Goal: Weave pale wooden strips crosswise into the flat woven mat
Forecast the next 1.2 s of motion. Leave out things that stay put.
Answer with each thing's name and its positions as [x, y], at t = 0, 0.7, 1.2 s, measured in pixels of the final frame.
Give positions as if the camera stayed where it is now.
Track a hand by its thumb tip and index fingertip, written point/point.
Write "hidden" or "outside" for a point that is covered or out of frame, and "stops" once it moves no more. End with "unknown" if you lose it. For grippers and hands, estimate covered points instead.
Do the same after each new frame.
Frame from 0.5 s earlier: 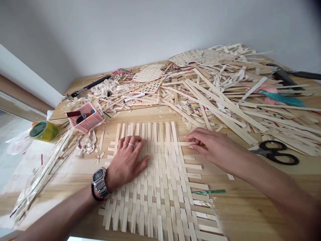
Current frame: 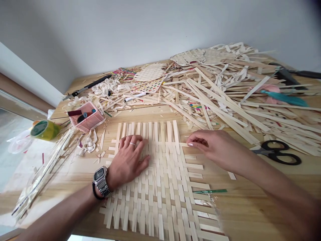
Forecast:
right hand: [191, 141]/[190, 148] [185, 162]/[183, 150] [186, 164]/[185, 155]

